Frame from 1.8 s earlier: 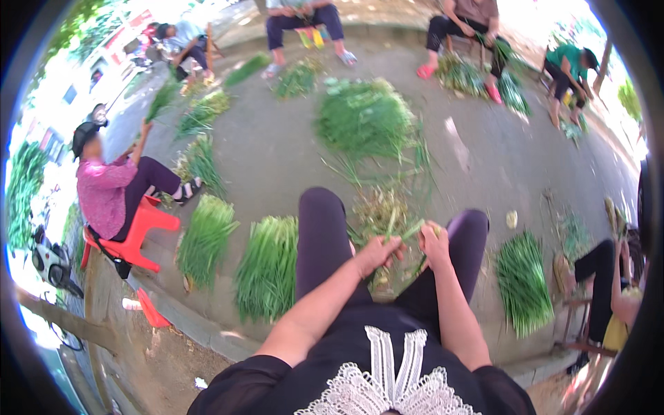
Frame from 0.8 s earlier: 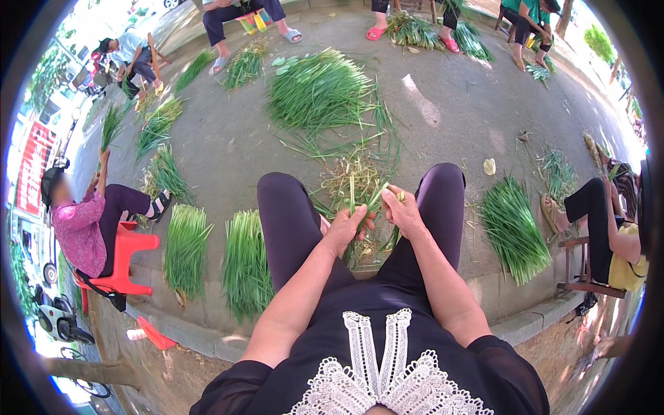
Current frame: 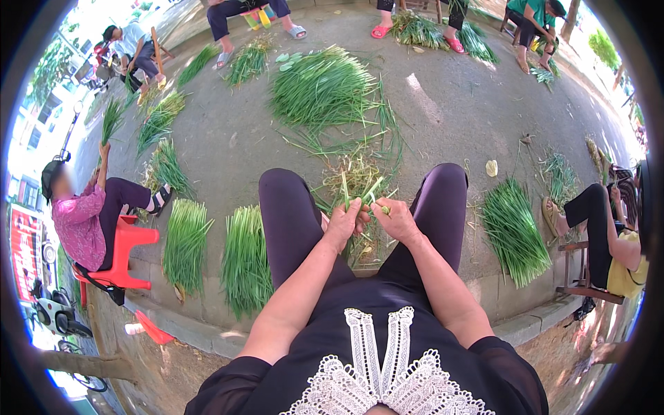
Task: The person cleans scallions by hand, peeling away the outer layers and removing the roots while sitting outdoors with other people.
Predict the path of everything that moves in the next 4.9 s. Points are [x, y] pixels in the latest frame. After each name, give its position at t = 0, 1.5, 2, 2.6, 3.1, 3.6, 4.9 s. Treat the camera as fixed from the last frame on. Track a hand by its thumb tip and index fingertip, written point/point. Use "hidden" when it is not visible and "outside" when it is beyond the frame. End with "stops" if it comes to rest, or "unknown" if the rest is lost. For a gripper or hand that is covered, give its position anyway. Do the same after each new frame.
small bunch of untrimmed scallions: [357, 204] [312, 210] [340, 208] [355, 209] [353, 207] [358, 210] [349, 206]
bunch of cleaned scallions: [391, 221] [423, 213] [408, 217] [391, 224] [395, 221] [390, 224] [395, 220]
left hand: [358, 200]/[365, 210] [310, 195]/[320, 199] [344, 200]/[353, 209] [359, 203]/[366, 218] [357, 201]/[365, 214] [361, 205]/[368, 220] [356, 204]/[360, 207]
right hand: [375, 206]/[380, 210] [439, 179]/[435, 185] [392, 197]/[394, 209] [369, 209]/[367, 213] [377, 204]/[374, 210] [370, 212]/[371, 221] [377, 205]/[376, 199]

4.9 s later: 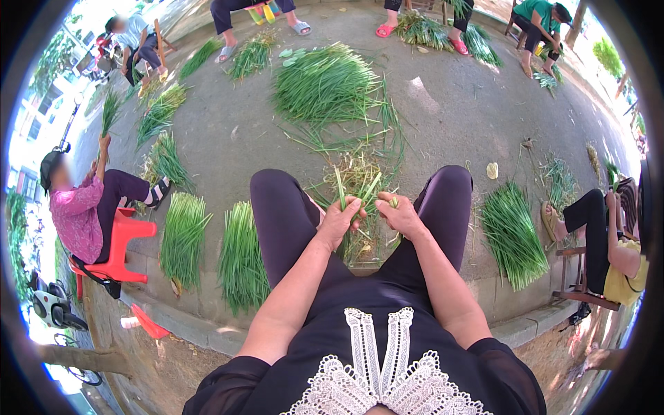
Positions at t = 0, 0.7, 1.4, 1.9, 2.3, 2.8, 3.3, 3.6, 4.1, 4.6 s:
small bunch of untrimmed scallions: [351, 203] [358, 208] [343, 203] [348, 205] [356, 208] [360, 214] [345, 203] [360, 207] [374, 207] [373, 202]
bunch of cleaned scallions: [396, 219] [394, 223] [411, 213] [400, 218] [403, 221] [392, 222] [406, 208] [395, 222] stops
left hand: [358, 201]/[362, 205] [367, 208]/[368, 209] [352, 197]/[356, 203] [357, 200]/[359, 205] [364, 206]/[367, 209] [369, 212]/[372, 217] [353, 199]/[360, 201] [367, 208]/[370, 210] [376, 210]/[379, 213] [370, 205]/[374, 209]
right hand: [378, 204]/[378, 197] [378, 208]/[380, 217] [404, 192]/[403, 200] [390, 198]/[389, 197] [387, 192]/[385, 198] [377, 192]/[376, 206] [409, 181]/[403, 181] [383, 192]/[380, 195] [380, 196]/[382, 204] [382, 194]/[385, 206]

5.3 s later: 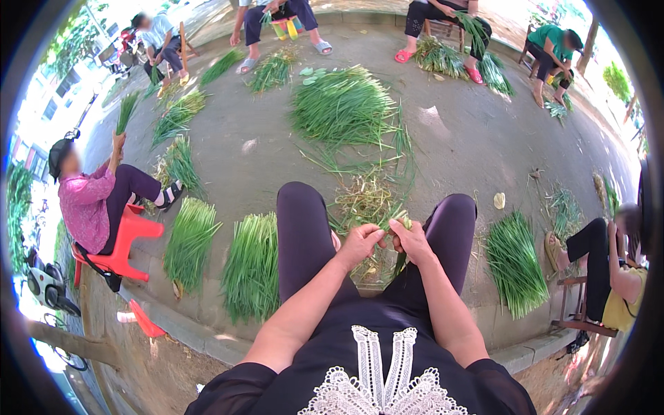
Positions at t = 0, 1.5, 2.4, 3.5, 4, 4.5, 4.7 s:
right hand: [392, 220]/[392, 232] [383, 228]/[380, 236] [389, 231]/[388, 236] [413, 209]/[407, 211] [402, 214]/[396, 219] [403, 216]/[398, 221] [400, 221]/[397, 227]

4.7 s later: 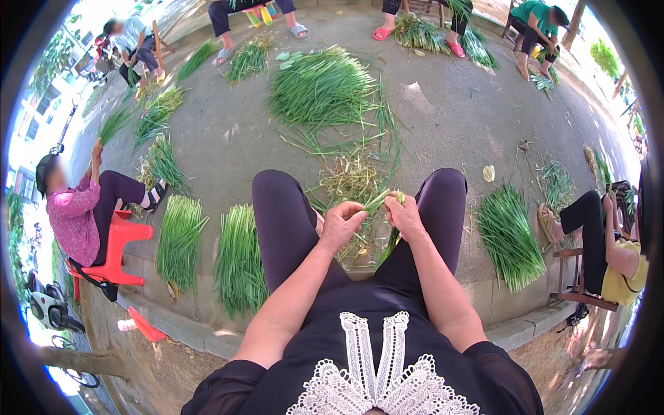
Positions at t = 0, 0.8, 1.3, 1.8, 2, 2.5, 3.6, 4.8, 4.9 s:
right hand: [387, 199]/[385, 206] [380, 197]/[381, 209] [384, 199]/[383, 207] [389, 192]/[385, 189] [386, 192]/[380, 195] [382, 198]/[384, 207] [381, 203]/[379, 207] [391, 188]/[387, 195] [392, 189]/[387, 195]

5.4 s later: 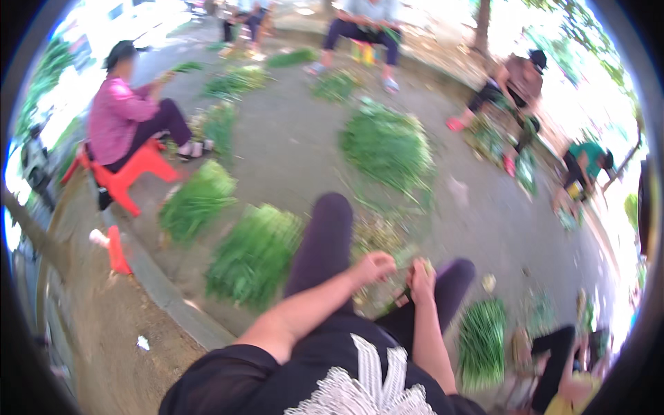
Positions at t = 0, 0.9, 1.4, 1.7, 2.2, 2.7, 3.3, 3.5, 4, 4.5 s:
right hand: [417, 262]/[416, 267] [403, 264]/[400, 269] [418, 263]/[413, 267] [420, 259]/[417, 256] [416, 260]/[410, 265] [416, 263]/[409, 265] [416, 265]/[410, 271] [415, 265]/[410, 272] stops

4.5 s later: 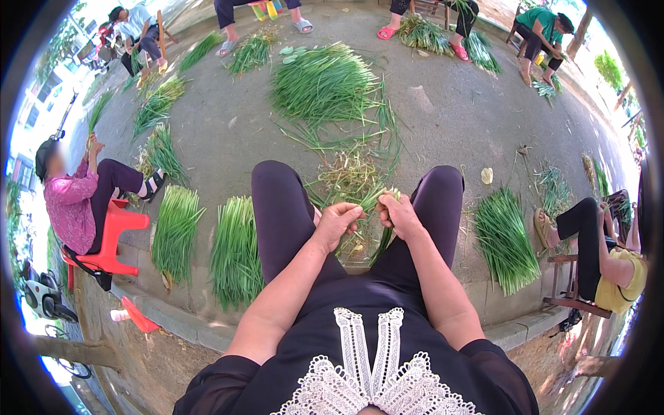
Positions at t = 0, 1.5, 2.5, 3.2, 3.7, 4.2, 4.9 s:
small bunch of untrimmed scallions: [365, 205] [349, 204] [364, 207] [365, 205] [364, 205] [362, 204] [367, 210]
right hand: [382, 196]/[381, 204] [382, 194]/[380, 194] [379, 194]/[380, 205] [375, 199]/[371, 206] [375, 207]/[375, 211] [384, 191]/[381, 193] [400, 183]/[396, 191]

